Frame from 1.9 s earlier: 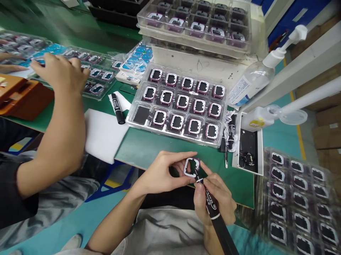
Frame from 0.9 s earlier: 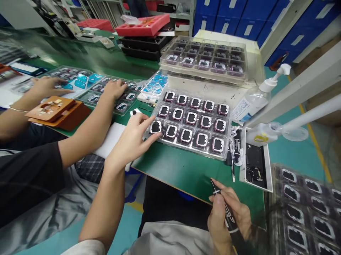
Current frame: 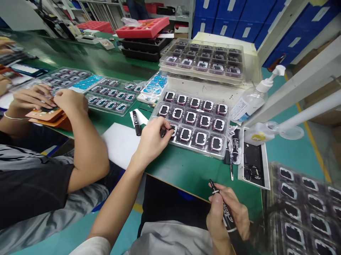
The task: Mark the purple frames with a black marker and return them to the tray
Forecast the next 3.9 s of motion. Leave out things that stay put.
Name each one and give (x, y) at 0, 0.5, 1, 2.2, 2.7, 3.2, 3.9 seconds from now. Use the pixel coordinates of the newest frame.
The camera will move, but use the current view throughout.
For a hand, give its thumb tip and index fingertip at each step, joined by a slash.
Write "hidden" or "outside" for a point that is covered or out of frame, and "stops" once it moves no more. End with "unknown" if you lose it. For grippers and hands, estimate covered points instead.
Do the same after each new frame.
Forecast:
black marker: (228, 220) (228, 221) (224, 210) (219, 209) (220, 210) stops
purple frame with white rim: (171, 131) (197, 168) (200, 176) stops
left hand: (171, 129)/(169, 128) (202, 179)/(201, 160) (202, 182)/(205, 172) stops
right hand: (212, 194)/(218, 193) (212, 194)/(213, 197) (207, 185)/(210, 183) (206, 182)/(206, 182) stops

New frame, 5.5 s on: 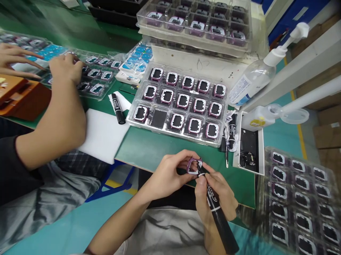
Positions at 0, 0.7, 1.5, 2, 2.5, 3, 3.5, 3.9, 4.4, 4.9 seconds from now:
black marker: (215, 208) (226, 210) (224, 208) (227, 215) (226, 201) (222, 197) (216, 200) (217, 200) (218, 199) (220, 198)
purple frame with white rim: (194, 166) (178, 145) (165, 127) (158, 118) stops
purple frame with white rim: (177, 121) (177, 121) (179, 123) (187, 149) (194, 164) stops
left hand: (197, 176)/(200, 161) (185, 154)/(184, 132) (181, 128)/(177, 127) (191, 158)/(186, 153) (194, 172)/(200, 158) (196, 172)/(200, 160) (196, 171)/(201, 160) (195, 172)/(201, 161) (196, 171)/(200, 161) (198, 174)/(200, 158)
right hand: (200, 176)/(201, 178) (209, 182)/(209, 186) (206, 180)/(208, 182) (210, 183)/(210, 187) (205, 174)/(208, 174) (202, 173)/(205, 173) stops

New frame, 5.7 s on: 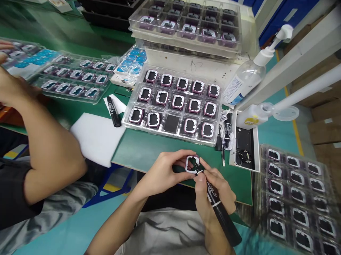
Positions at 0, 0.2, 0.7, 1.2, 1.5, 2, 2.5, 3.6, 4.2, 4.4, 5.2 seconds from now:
black marker: (216, 202) (215, 203) (219, 210) (225, 209) (223, 206) (223, 205) (222, 206) (211, 195) (206, 195) stops
purple frame with white rim: (192, 164) (192, 164) (190, 163) (173, 123) stops
purple frame with white rim: (190, 126) (190, 126) (190, 126) (190, 126) (191, 126) (183, 151) (188, 160) (187, 163) stops
left hand: (197, 176)/(198, 157) (197, 176)/(197, 157) (196, 175)/(197, 156) (172, 129)/(177, 109) (191, 136)/(189, 132) (194, 162)/(184, 160) (191, 171)/(193, 152) (185, 168)/(193, 158) stops
right hand: (197, 176)/(200, 171) (196, 177)/(200, 174) (201, 180)/(203, 180) (206, 179)/(208, 181) (206, 177)/(203, 182) (203, 179)/(212, 178) (201, 178)/(206, 178) (192, 171)/(195, 168) stops

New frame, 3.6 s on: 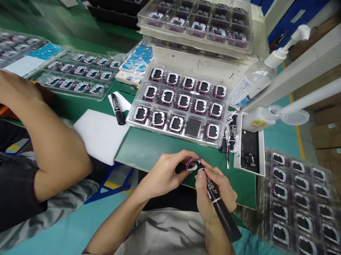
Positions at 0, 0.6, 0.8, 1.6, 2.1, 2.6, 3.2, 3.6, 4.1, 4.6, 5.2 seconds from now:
black marker: (216, 198) (211, 198) (213, 197) (212, 197) (221, 207) (226, 209) (228, 208) (238, 221) (241, 222) (239, 221) (230, 211)
purple frame with white rim: (191, 164) (191, 164) (191, 164) (191, 165) (192, 163) (190, 161) (201, 132) hidden hidden hidden (193, 129)
purple frame with white rim: (213, 131) (213, 131) (213, 131) (213, 131) (213, 131) (213, 131) (213, 131) (213, 131) (213, 133) (210, 132) (194, 164)
left hand: (188, 170)/(197, 159) (190, 169)/(196, 159) (191, 170)/(196, 159) (191, 171)/(196, 159) (197, 177)/(196, 156) (197, 175)/(194, 154) (202, 143)/(204, 126) (210, 138)/(208, 134) (211, 140)/(214, 139) (213, 140)/(209, 140) (197, 173)/(199, 156)
right hand: (197, 173)/(201, 171) (196, 170)/(197, 170) (197, 170)/(199, 170) (195, 171)/(198, 171) (199, 180)/(206, 175) (206, 179)/(210, 179) (210, 180)/(216, 180) (221, 187)/(222, 190) (224, 187)/(232, 190) (224, 187)/(230, 190) (208, 181)/(213, 182)

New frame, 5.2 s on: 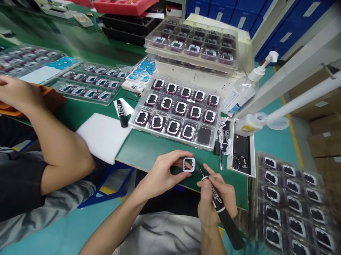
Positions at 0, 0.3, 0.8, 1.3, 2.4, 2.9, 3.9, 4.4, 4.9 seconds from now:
black marker: (220, 206) (211, 198) (210, 196) (207, 194) (211, 198) (208, 195) (226, 213) (227, 204) (226, 198)
purple frame with white rim: (189, 164) (190, 166) (189, 167) (189, 167) (189, 166) (189, 167) (197, 158) (206, 135) (206, 135)
left hand: (191, 172)/(193, 157) (189, 171)/(196, 160) (189, 171)/(196, 160) (190, 171)/(196, 161) (190, 173)/(196, 160) (190, 175)/(195, 161) (201, 166)/(203, 147) (176, 111)/(180, 109) (152, 108)/(150, 106)
right hand: (201, 179)/(205, 180) (194, 174)/(196, 173) (193, 172)/(196, 170) (193, 170)/(195, 170) (195, 173)/(197, 172) (192, 172)/(193, 171) (213, 187)/(220, 185) (215, 180)/(219, 180) (213, 174)/(216, 174)

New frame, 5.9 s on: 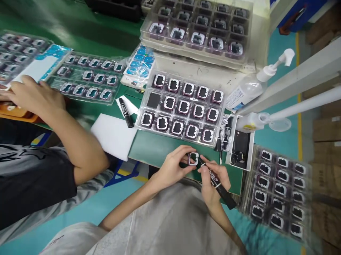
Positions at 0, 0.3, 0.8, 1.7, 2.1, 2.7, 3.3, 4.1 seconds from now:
black marker: (217, 183) (215, 179) (212, 180) (210, 180) (209, 180) (210, 181) (210, 181) (218, 185)
purple frame with white rim: (193, 159) (193, 157) (193, 158) (192, 159) (192, 158) (192, 158) (192, 158) (165, 116)
left hand: (196, 166)/(197, 152) (193, 164)/(196, 151) (192, 163)/(197, 156) (191, 163)/(197, 155) (191, 163)/(197, 155) (193, 165)/(197, 155) (194, 165)/(196, 154) (168, 123)/(165, 107)
right hand: (201, 168)/(206, 167) (197, 165)/(202, 162) (197, 163)/(200, 160) (196, 162)/(197, 160) (197, 163)/(198, 162) (196, 163)/(198, 162) (196, 164)/(198, 162) (202, 168)/(205, 167)

